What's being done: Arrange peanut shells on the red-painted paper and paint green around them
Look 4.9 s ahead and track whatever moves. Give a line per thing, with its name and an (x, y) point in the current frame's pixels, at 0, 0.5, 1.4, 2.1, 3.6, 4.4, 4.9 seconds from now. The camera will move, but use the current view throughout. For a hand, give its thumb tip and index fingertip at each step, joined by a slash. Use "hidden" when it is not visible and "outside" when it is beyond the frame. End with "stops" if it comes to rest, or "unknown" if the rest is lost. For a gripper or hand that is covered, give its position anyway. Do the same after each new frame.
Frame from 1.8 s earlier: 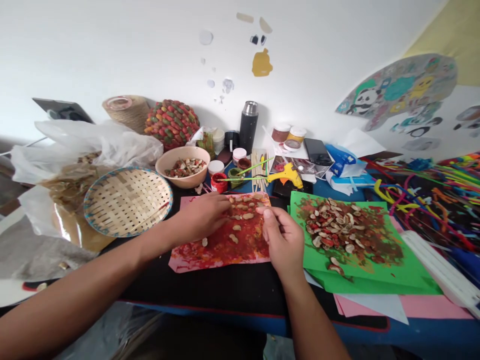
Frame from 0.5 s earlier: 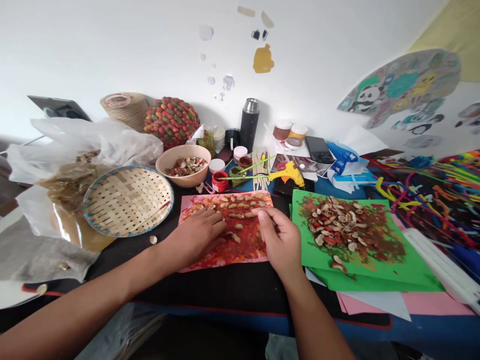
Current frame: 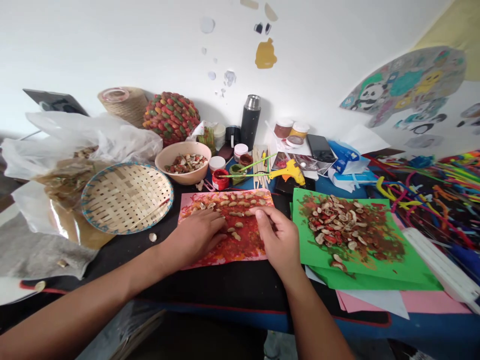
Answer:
left hand: (226, 232)/(223, 234) (226, 230)/(222, 231) (220, 217)/(221, 220) (219, 221)/(218, 222) (221, 209)/(221, 211) (205, 209)/(205, 213) (202, 207)/(205, 211)
right hand: (257, 211)/(247, 211) (256, 212)/(245, 213) (253, 213)/(243, 215) (251, 214)/(242, 216) (244, 219)/(236, 222) (242, 222)/(235, 224) (241, 223)/(233, 225)

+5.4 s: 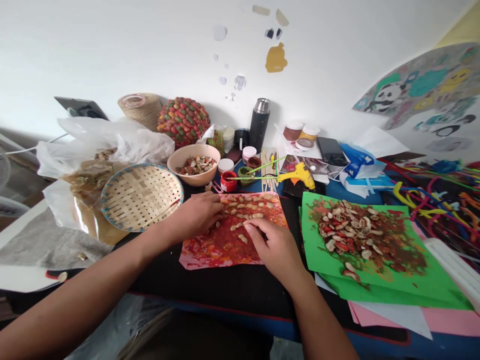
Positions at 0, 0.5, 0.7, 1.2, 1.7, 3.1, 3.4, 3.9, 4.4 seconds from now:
left hand: (222, 215)/(219, 218) (230, 216)/(229, 218) (224, 213)/(224, 216) (218, 225)/(218, 226) (222, 231)/(223, 237) (205, 228)/(206, 228) (208, 228)/(209, 229) (210, 227)/(212, 235) (214, 230)/(213, 230)

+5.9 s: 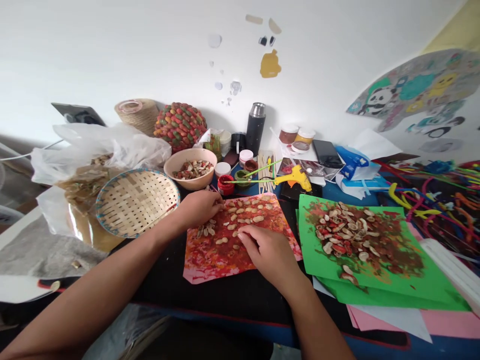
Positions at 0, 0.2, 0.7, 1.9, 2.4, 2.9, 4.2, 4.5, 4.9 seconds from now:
left hand: (221, 204)/(220, 207) (220, 201)/(220, 203) (215, 210)/(214, 211) (210, 215)/(213, 217) (212, 219)/(211, 223) (217, 208)/(215, 212) (214, 208)/(208, 214) (221, 218)/(214, 225) (239, 236)/(236, 241)

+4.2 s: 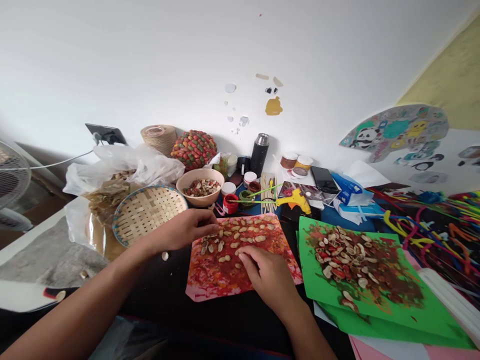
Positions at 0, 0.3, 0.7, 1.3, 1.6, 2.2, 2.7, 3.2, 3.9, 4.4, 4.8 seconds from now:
left hand: (220, 225)/(213, 231) (226, 235)/(219, 241) (243, 252)/(240, 258) (223, 226)/(214, 232) (228, 239)/(222, 245) (226, 234)/(221, 237) (226, 238)/(222, 235) (229, 237)/(226, 237) (262, 243)/(250, 255) (200, 215)/(210, 206) (219, 232)/(216, 230)
right hand: (242, 255)/(235, 257) (244, 253)/(236, 247) (238, 256)/(235, 257) (283, 237)/(270, 245) (275, 240)/(263, 245) (271, 240)/(261, 246) (267, 241)/(258, 247) (266, 242)/(257, 249) (259, 245)/(248, 238) (253, 246)/(244, 247) (256, 244)/(246, 246)

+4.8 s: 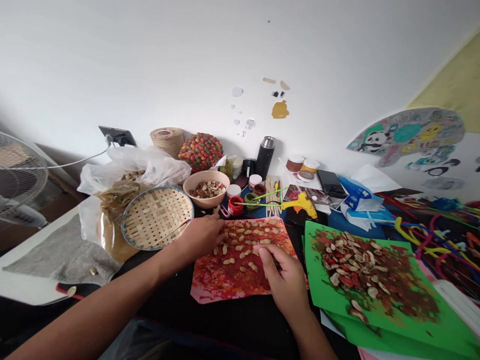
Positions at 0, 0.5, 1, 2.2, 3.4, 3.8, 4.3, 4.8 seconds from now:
left hand: (224, 234)/(221, 232) (222, 234)/(221, 234) (226, 235)/(225, 235) (224, 251)/(224, 250) (223, 249)/(224, 252) (216, 236)/(217, 239) (208, 247)/(206, 250) (215, 251)/(212, 250)
right hand: (262, 247)/(252, 248) (263, 247)/(253, 248) (261, 247)/(252, 248) (256, 249)/(248, 252) (255, 251)/(248, 253) (255, 252)/(247, 253) stops

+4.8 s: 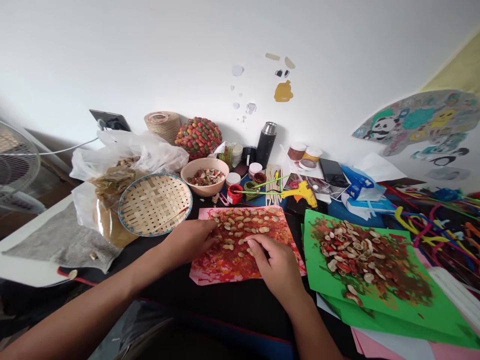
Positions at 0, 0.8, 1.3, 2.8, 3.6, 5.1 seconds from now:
left hand: (213, 239)/(210, 238) (215, 236)/(212, 237) (223, 229)/(223, 230) (222, 226)/(226, 229) (223, 229)/(223, 228) (212, 222)/(215, 224)

